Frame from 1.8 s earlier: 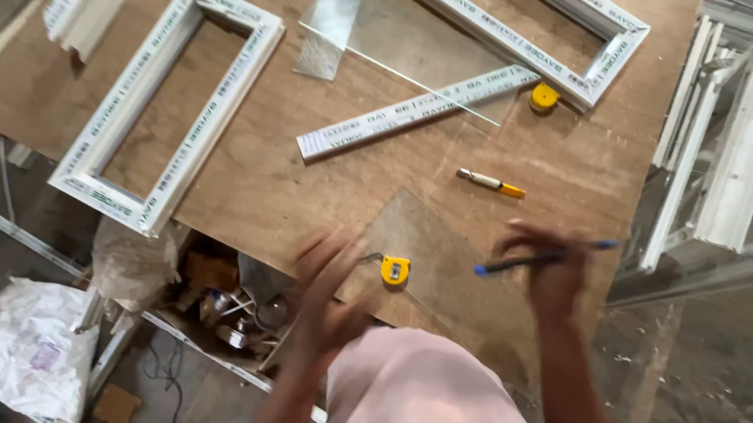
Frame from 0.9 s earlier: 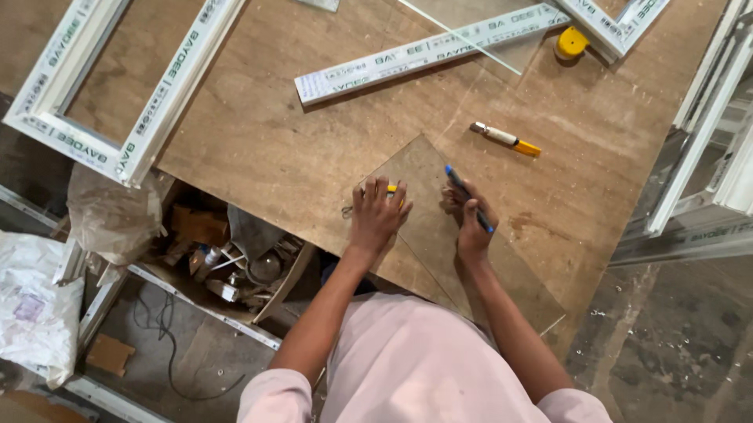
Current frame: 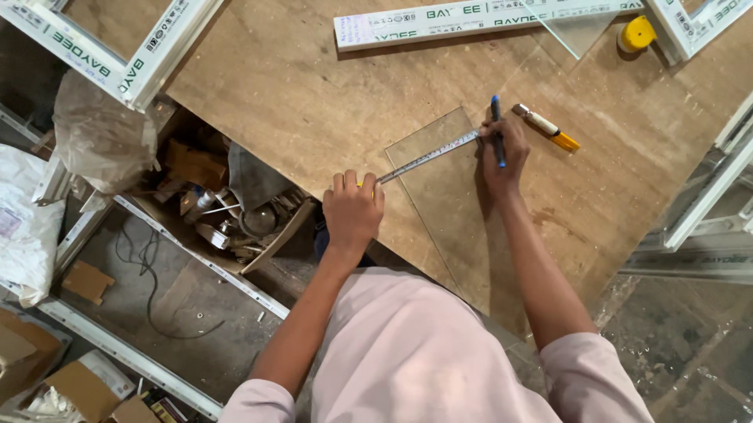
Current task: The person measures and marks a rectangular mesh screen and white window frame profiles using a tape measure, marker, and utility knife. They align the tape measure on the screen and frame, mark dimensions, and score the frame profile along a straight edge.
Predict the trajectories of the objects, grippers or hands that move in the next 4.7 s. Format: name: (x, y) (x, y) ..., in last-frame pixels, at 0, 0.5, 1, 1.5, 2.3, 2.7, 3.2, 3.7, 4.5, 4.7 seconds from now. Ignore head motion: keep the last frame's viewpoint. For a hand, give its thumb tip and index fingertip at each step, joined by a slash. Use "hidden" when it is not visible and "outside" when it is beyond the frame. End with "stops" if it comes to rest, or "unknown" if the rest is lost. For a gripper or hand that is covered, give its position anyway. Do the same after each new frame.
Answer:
yellow tape measure: (365, 186) (371, 174) (371, 173) (374, 171) (378, 171) stops
black marker pen with blue end: (498, 132) (489, 116) (484, 118) (484, 120) (485, 121) (493, 119) (502, 182) (522, 163) (501, 157) (481, 133)
black and blue pen cap: (495, 106) (488, 87) (483, 88) (476, 94) (479, 96) (496, 86) (506, 155) (516, 147) (511, 133) hidden
right hand: (494, 133)/(495, 132) (466, 123)/(478, 117) (469, 123)/(476, 117) (469, 125)/(472, 122) (471, 125)/(474, 121) (473, 128)/(485, 104) (503, 179)/(525, 154) (518, 153)/(521, 146) (489, 152)/(497, 137) (473, 125)/(477, 122)

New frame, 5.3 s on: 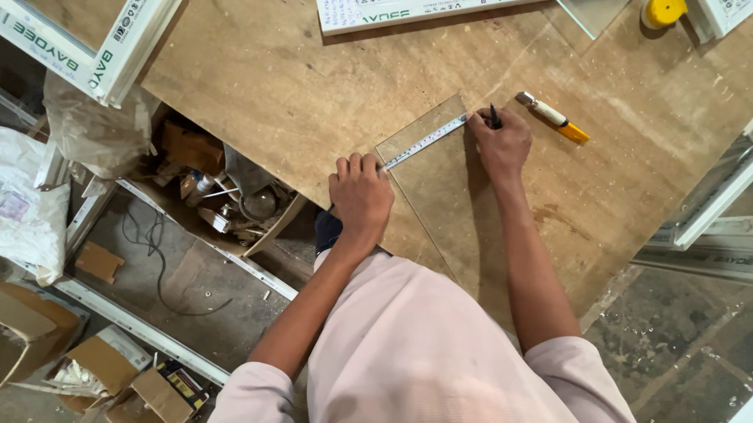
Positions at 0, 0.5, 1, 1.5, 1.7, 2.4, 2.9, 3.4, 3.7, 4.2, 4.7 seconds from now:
black marker pen with blue end: (494, 118) (501, 116) (499, 118) (499, 119) (498, 118) (500, 117) (485, 173) (470, 184) (464, 180) (463, 172) (473, 162)
right hand: (473, 115)/(481, 115) (475, 112)/(480, 114) (474, 115)/(481, 115) (474, 114)/(480, 117) (473, 114)/(478, 117) (481, 118)/(501, 105) (473, 162)/(478, 147) (445, 168)/(445, 160) (442, 168)/(444, 157) (438, 160)/(444, 152) (447, 150)/(452, 147)

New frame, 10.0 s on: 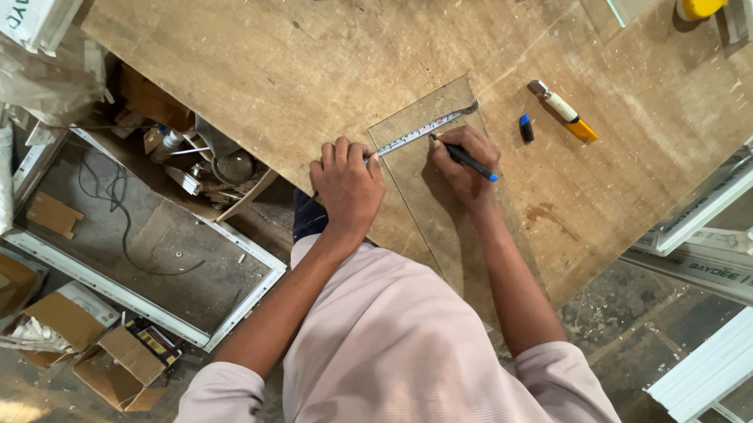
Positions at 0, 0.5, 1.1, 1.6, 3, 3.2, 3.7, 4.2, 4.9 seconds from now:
yellow tape measure: (367, 160) (367, 160) (374, 172) (404, 203) (457, 130) (454, 128) (445, 128) stops
black marker pen with blue end: (465, 157) (465, 158) (470, 200) (430, 208) (478, 132) (475, 132) (466, 130) stops
left hand: (377, 159)/(368, 155) (377, 159)/(368, 155) (382, 164)/(377, 168) (399, 182)/(394, 187) (381, 158)/(378, 167) (389, 156)/(376, 169) (386, 156)/(380, 173) (386, 156)/(377, 170) (385, 154)/(372, 164)
right hand: (438, 145)/(443, 140) (439, 144)/(444, 143) (449, 176)/(456, 161) (414, 203)/(414, 190) (452, 125)/(475, 117) (447, 124)/(472, 118) (434, 124)/(469, 112) stops

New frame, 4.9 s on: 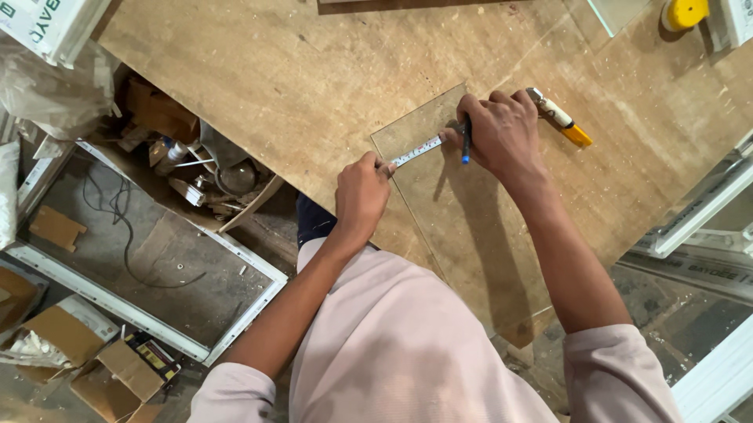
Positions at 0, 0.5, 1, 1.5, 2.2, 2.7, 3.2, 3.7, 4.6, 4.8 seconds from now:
yellow tape measure: (447, 136) (455, 194) (443, 273) (432, 291) (466, 304) (459, 313) (449, 312) (438, 311) stops
black marker pen with blue end: (466, 136) (481, 206) (482, 297) (482, 285) (521, 304) (558, 299) (556, 296) (554, 293) (560, 294) (560, 292)
rectangular textured glass pane: (462, 210) (462, 210) (462, 210) (474, 257) (494, 246) (512, 343) stops
left hand: (393, 162)/(382, 172) (398, 197)/(388, 201) (445, 247)/(445, 254) (445, 288)/(430, 290) (478, 310)/(460, 312) (464, 308)/(446, 308) (522, 316)/(509, 303) (454, 307)/(442, 310) (458, 306)/(445, 308) (457, 307)/(448, 307)
right hand: (440, 132)/(470, 121) (460, 190)/(479, 183) (461, 279)/(480, 267) (467, 280)/(484, 270) (501, 291)/(514, 290) (540, 279)/(554, 281) (455, 276)/(466, 278) (543, 273)/(551, 276) stops

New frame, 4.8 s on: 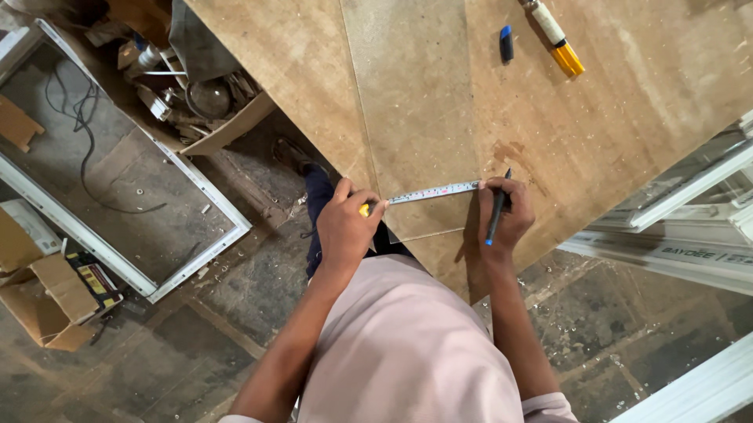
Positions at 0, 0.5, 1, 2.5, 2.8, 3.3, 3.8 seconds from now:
yellow tape measure: (367, 209) (369, 211) (367, 212) (365, 210) (365, 210) (365, 210) (409, 246)
black marker pen with blue end: (498, 208) (474, 242) (478, 249) (459, 234) (459, 234) (487, 234) (453, 240)
left hand: (386, 203)/(377, 201) (390, 205)/(380, 200) (389, 206)/(378, 200) (386, 204)/(376, 200) (388, 202)/(376, 199) (386, 204)/(375, 200) (404, 238)/(400, 231)
right hand: (485, 184)/(492, 185) (463, 220)/(469, 208) (461, 219)/(464, 214) (436, 211)/(441, 208) (435, 209)/(442, 207) (469, 204)/(467, 200) (415, 240)/(421, 233)

